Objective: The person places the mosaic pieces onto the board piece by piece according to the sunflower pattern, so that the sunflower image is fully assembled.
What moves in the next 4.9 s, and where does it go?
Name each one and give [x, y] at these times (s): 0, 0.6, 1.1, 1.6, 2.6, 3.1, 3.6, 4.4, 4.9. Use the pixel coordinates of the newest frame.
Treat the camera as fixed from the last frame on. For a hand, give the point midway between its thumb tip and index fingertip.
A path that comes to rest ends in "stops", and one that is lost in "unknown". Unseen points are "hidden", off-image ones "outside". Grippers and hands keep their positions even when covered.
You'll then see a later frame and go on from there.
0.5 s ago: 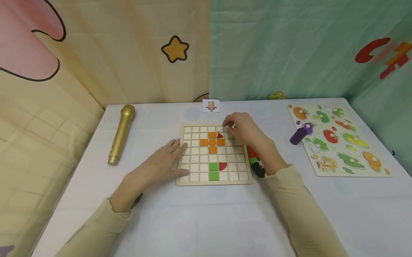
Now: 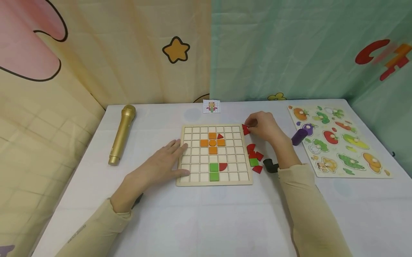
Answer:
small red triangle tile: [248, 128] [249, 128] [252, 128] [242, 123] [204, 134] stops
right hand: [246, 126] [249, 129] [252, 130] [242, 123] [200, 134] [201, 135] [222, 126] [243, 126] [243, 130]

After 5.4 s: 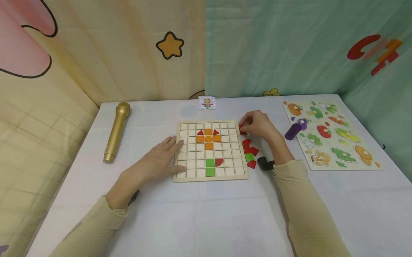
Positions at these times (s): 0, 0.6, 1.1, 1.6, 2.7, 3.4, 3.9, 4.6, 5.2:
small red triangle tile: [241, 126] [226, 129] [200, 145] stops
red quarter-circle tile: [243, 132] [243, 132] [243, 132] [243, 132] [243, 132] [243, 132] [243, 132] [237, 130] [217, 153]
right hand: [240, 127] [227, 128] [200, 145] [199, 143] [197, 149] [235, 124] [242, 133] [236, 132] [216, 153]

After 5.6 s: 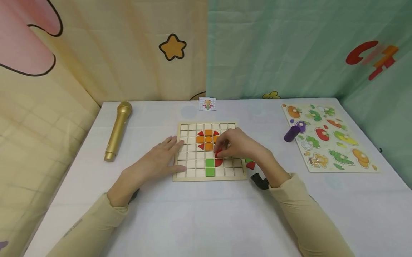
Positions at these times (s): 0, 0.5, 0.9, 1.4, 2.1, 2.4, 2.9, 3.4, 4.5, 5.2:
red quarter-circle tile: [246, 143] [246, 143] [246, 143] [246, 143] [249, 145] [250, 145] [238, 147] [227, 154] stops
right hand: [215, 156] [215, 154] [236, 139] [243, 144] [249, 146] [250, 146] [239, 147] [226, 153] [243, 148] [240, 144]

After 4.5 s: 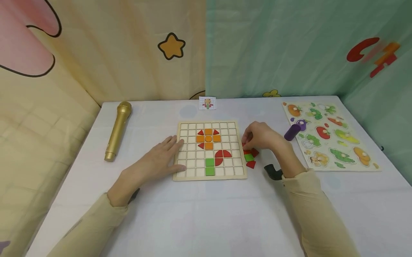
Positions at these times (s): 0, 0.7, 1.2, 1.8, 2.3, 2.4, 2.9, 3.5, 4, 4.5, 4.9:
small red triangle tile: [245, 146] [242, 142] [219, 144] [218, 147] stops
right hand: [243, 147] [240, 144] [220, 146] [219, 147] [219, 147] [219, 147] [219, 146] [222, 145] [247, 150] [246, 155] [247, 155]

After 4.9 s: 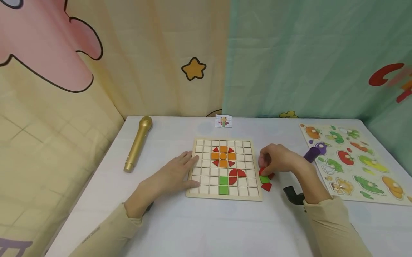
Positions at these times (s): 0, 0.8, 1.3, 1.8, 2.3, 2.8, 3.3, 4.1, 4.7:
red quarter-circle tile: [263, 171] [234, 165] [219, 170] [213, 170] [206, 171] stops
right hand: [261, 173] [234, 166] [220, 170] [213, 170] [206, 170] [209, 164] [226, 157] [266, 176] [268, 175]

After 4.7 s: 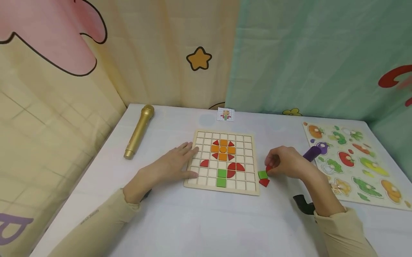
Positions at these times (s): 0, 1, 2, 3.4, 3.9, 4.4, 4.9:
red quarter-circle tile: [269, 168] [252, 153] [222, 151] [212, 162] stops
right hand: [266, 172] [249, 158] [219, 155] [211, 165] [201, 167] [218, 159] [257, 171]

